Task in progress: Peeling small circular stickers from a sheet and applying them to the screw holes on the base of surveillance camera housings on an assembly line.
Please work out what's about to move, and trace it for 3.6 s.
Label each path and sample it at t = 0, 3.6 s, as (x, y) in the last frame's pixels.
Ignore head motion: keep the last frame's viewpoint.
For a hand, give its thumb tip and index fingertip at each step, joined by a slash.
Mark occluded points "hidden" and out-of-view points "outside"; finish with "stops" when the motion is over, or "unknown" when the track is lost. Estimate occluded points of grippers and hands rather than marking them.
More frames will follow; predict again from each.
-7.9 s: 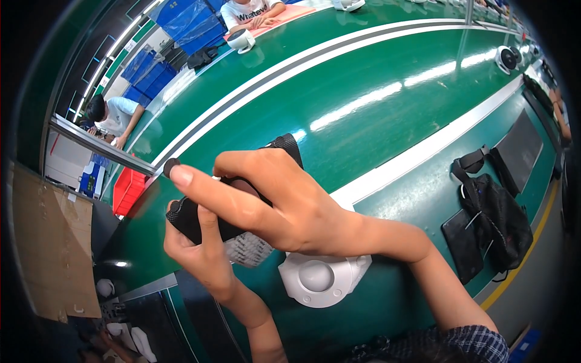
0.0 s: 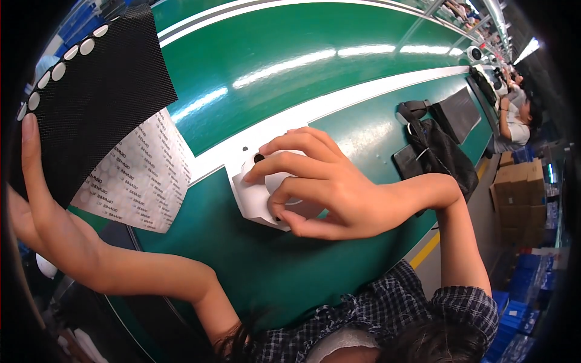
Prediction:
right hand: (288, 211)/(290, 206) (315, 225)/(304, 220)

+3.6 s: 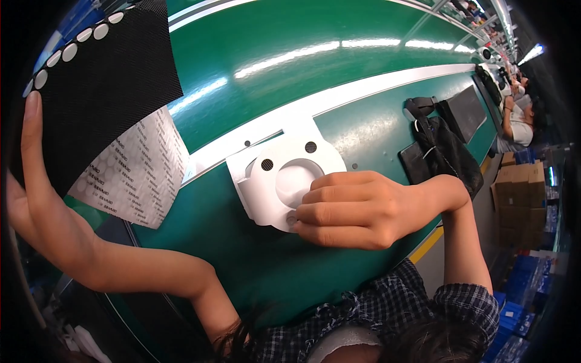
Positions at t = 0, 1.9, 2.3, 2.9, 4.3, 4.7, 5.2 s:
black sticker sheet with white backing: hidden hidden (117, 96) (120, 99) (132, 98) stops
right hand: (320, 227)/(309, 222) (317, 227)/(305, 219) (319, 224)/(306, 213) (323, 225)/(304, 216) (312, 237)/(309, 225) (312, 234)/(307, 224) (321, 223)/(307, 214)

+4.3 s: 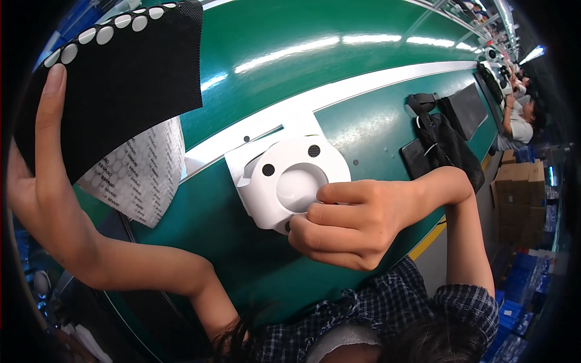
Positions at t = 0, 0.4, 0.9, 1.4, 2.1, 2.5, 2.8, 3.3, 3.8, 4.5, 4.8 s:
black sticker sheet with white backing: (125, 95) (129, 94) (128, 94) (126, 97) (129, 108) (130, 108) (132, 107) stops
right hand: (312, 236)/(308, 225) (312, 233)/(306, 223) (322, 222)/(306, 213) (300, 223)/(291, 209) (305, 229)/(310, 222) (313, 230)/(316, 219) (315, 237)/(314, 227) (313, 240)/(305, 231) (308, 234)/(297, 226) (302, 236)/(286, 228) (317, 241)/(293, 223)

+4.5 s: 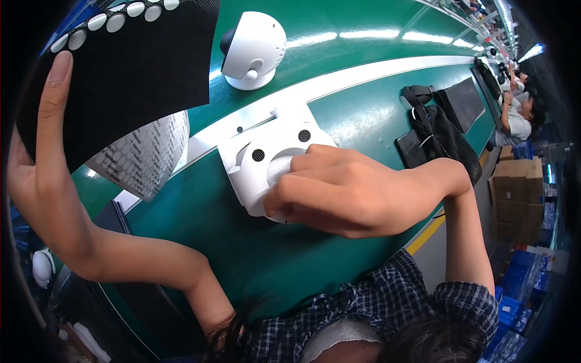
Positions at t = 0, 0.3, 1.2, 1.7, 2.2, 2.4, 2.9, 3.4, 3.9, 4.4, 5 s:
black sticker sheet with white backing: (130, 83) (131, 83) (131, 83) (137, 79) (135, 80) (136, 79) (134, 80) (112, 106) (94, 166) (95, 168) (103, 155)
left hand: (59, 69)/(69, 47) (62, 67)/(73, 53) (65, 65)/(69, 36) (74, 56)/(79, 35) (74, 56)/(80, 34) (77, 56)/(84, 37) (71, 55)/(81, 39) unknown
right hand: (295, 220)/(278, 210) (311, 226)/(285, 206) (309, 217)/(296, 202) (304, 214)/(289, 200) (302, 209)/(300, 208) (303, 209)/(294, 210) (309, 225)/(291, 211) (324, 221)/(310, 209) (344, 196)/(336, 186) (340, 199)/(339, 193) (314, 155)/(308, 123)

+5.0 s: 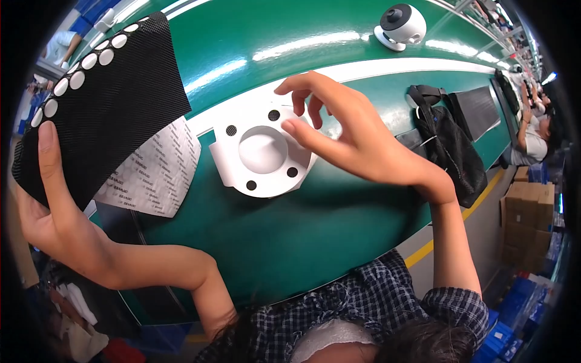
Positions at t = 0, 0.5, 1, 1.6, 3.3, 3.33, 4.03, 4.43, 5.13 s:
black sticker sheet with white backing: (115, 116) (121, 112) (120, 107) (124, 105) (159, 76) (169, 77) (330, 177) (244, 199) (247, 159)
white surveillance camera housing: (261, 150) (262, 150) (261, 146) (257, 135) outside outside outside stops
white foam fixture: (259, 103) (259, 103) (259, 103) (259, 103) (259, 103) (259, 103) (298, 96) hidden hidden
left hand: (46, 139)/(40, 122) (46, 140)/(44, 116) (47, 137)/(48, 112) (53, 129)/(50, 109) (117, 79)/(106, 74) (131, 75)/(119, 69) (338, 152)/(325, 134) (92, 167)/(114, 127) (181, 120)/(200, 108)
right hand: (289, 131)/(289, 103) (275, 118)/(277, 130) (286, 117)/(284, 129) (282, 117)/(290, 132) (255, 37)/(258, 39) (256, 42)/(260, 45) (266, 92)/(265, 79) (252, 109)/(249, 93) (227, 89)/(232, 91)

